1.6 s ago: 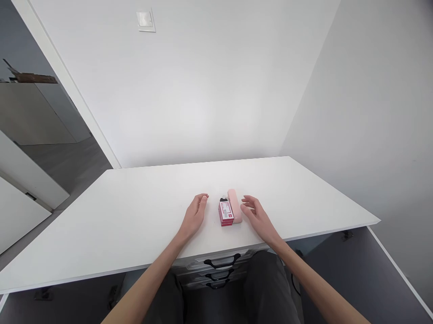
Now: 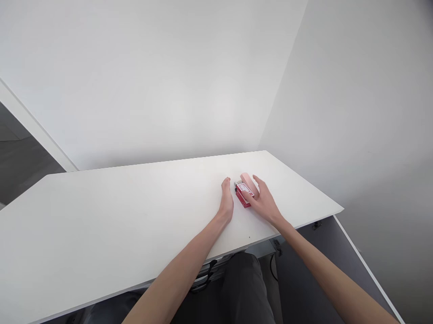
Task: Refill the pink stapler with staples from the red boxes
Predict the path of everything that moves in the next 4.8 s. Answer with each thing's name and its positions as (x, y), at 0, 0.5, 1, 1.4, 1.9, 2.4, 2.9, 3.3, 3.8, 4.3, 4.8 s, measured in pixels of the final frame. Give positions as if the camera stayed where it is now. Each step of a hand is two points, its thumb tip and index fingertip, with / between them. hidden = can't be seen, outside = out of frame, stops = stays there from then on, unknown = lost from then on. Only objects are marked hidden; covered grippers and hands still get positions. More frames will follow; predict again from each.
red staple box: (243, 195) (246, 198) (252, 194) stops
left hand: (225, 181)/(229, 177) (147, 207)/(153, 203) (141, 215)/(146, 210) (143, 215)/(148, 211) (145, 216)/(150, 213) stops
right hand: (246, 191)/(253, 175) (229, 194)/(224, 183) (234, 187)/(230, 179) (242, 208)/(236, 203) (260, 212)/(254, 209) (262, 208)/(256, 202) (264, 209)/(256, 191) (260, 204)/(252, 191) (257, 200)/(249, 191) (254, 199)/(250, 192) (251, 200)/(256, 185)

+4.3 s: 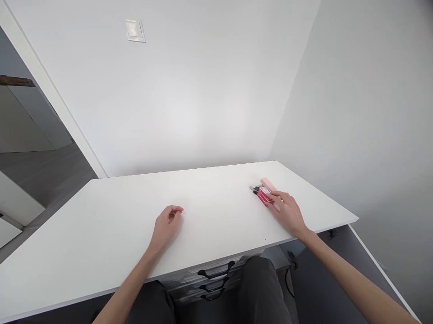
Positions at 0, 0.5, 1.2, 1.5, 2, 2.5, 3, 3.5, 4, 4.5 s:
left hand: (179, 212)/(183, 211) (179, 212)/(183, 212) (180, 212)/(183, 211) (180, 212)/(183, 212) (180, 212)/(183, 212) (180, 212)/(184, 212) (180, 213)/(184, 212) (180, 212)/(184, 212) (182, 216)/(186, 216) (183, 217)/(187, 219)
right hand: (270, 202)/(265, 196) (267, 203)/(271, 190) (268, 199)/(274, 191) (268, 201)/(273, 188) (267, 201)/(279, 188) (267, 195)/(268, 183) (268, 189)/(257, 182) (249, 206)/(240, 204) (238, 211)/(231, 213) (238, 212)/(231, 213)

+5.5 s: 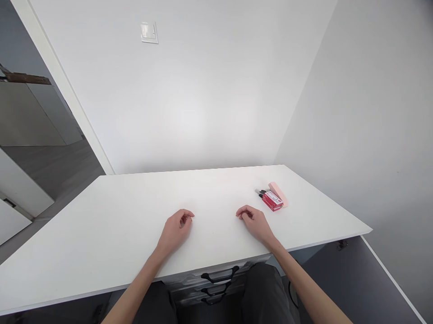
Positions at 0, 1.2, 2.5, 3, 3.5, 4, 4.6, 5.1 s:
pink stapler: (279, 193) (279, 193) hidden (211, 214) stops
red staple box: (273, 198) (273, 198) hidden (201, 219) (196, 214) (176, 205) (123, 213) (119, 222)
red staple box: (272, 202) (272, 202) hidden (202, 224) (196, 217) (178, 209) (110, 217) (116, 214)
red staple box: (271, 205) (271, 205) hidden (202, 229) (195, 221) (178, 212) (102, 227) (107, 227)
black-headed keys: (261, 193) (261, 193) hidden (221, 191) (221, 191) (219, 186) (150, 210) (137, 210)
left hand: (189, 218)/(193, 219) (187, 221)/(193, 221) (187, 217)/(191, 217) (205, 238)/(199, 210) (200, 224)/(193, 208) (183, 213)/(170, 203) (112, 214)/(126, 210) (114, 218)/(137, 211)
right hand: (245, 215)/(238, 216) (294, 187)/(289, 184) unknown

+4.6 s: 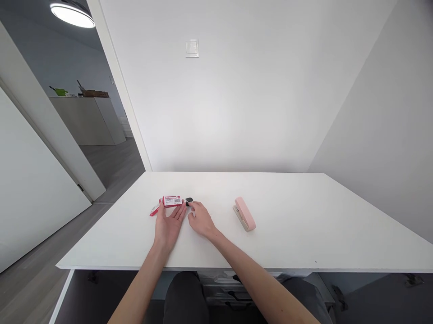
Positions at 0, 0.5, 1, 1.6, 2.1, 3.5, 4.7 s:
pink stapler: (245, 214) (245, 214) (245, 210) (241, 217) (244, 218) (252, 222) (258, 220)
red staple box: (173, 201) (168, 207) (174, 211) stops
black-headed keys: (189, 202) (179, 199) stops
left hand: (165, 200)/(173, 199) (165, 204)/(180, 201) (204, 215)/(204, 221) (211, 221)/(211, 224) (239, 236)/(243, 222) (241, 237)/(242, 233) (254, 225)/(255, 221)
right hand: (191, 215)/(184, 204) (202, 224)/(194, 211) (250, 213)/(250, 201) (252, 222)/(246, 213) (246, 223)/(244, 217) (254, 218)/(253, 214) (263, 212)/(257, 214)

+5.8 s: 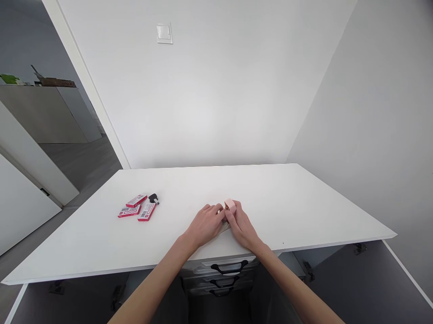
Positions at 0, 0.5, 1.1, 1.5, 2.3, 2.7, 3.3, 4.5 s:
pink stapler: (229, 212) (229, 212) (227, 217) (227, 215) (225, 222) (222, 219) stops
red staple box: (147, 212) (147, 212) (147, 212) (147, 212) (147, 212) (147, 212) (147, 212) (195, 231)
strip of metal staples: hidden hidden hidden hidden (195, 215) (209, 227) (218, 232) (217, 242)
left hand: (219, 217)/(226, 219) (222, 219)/(228, 218) (224, 217)/(224, 219) (225, 214)/(224, 216) (195, 212)/(194, 217) (208, 224)/(206, 229) (198, 226)/(197, 226) (191, 237)/(189, 225)
right hand: (228, 211)/(226, 206) (228, 211)/(226, 206) (228, 211)/(225, 206) (229, 210)/(227, 206) (232, 213)/(238, 200) (236, 227)/(233, 229) (221, 232)/(219, 238) (219, 240)/(218, 252)

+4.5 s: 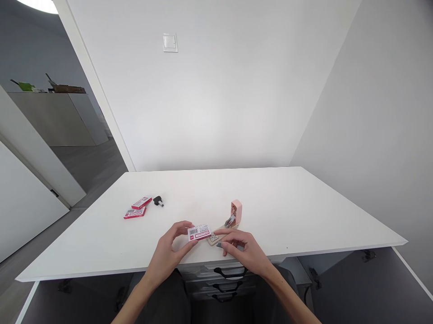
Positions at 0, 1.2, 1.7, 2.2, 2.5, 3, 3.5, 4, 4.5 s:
red staple box: (199, 232) (194, 224) (185, 211) (190, 218) (195, 222) (191, 222) (194, 225) (194, 225) (185, 225)
strip of metal staples: (220, 244) (222, 240) (221, 241) (221, 238) (209, 225) (201, 230) (201, 235) (198, 233) hidden
left hand: (195, 239)/(193, 227) (186, 226)/(188, 222) (178, 214)/(187, 211) (193, 221)/(199, 217) (198, 228)/(205, 219) (194, 226)/(203, 219) (195, 227)/(206, 224) (193, 227)/(202, 228) (188, 223)/(193, 220)
right hand: (222, 242)/(221, 254) (225, 238)/(221, 244) (223, 240)/(221, 245) (224, 236)/(222, 242) (214, 227)/(209, 227) (204, 230)/(206, 236) (202, 233)/(206, 238) (197, 230)/(202, 233) (196, 227)/(198, 221)

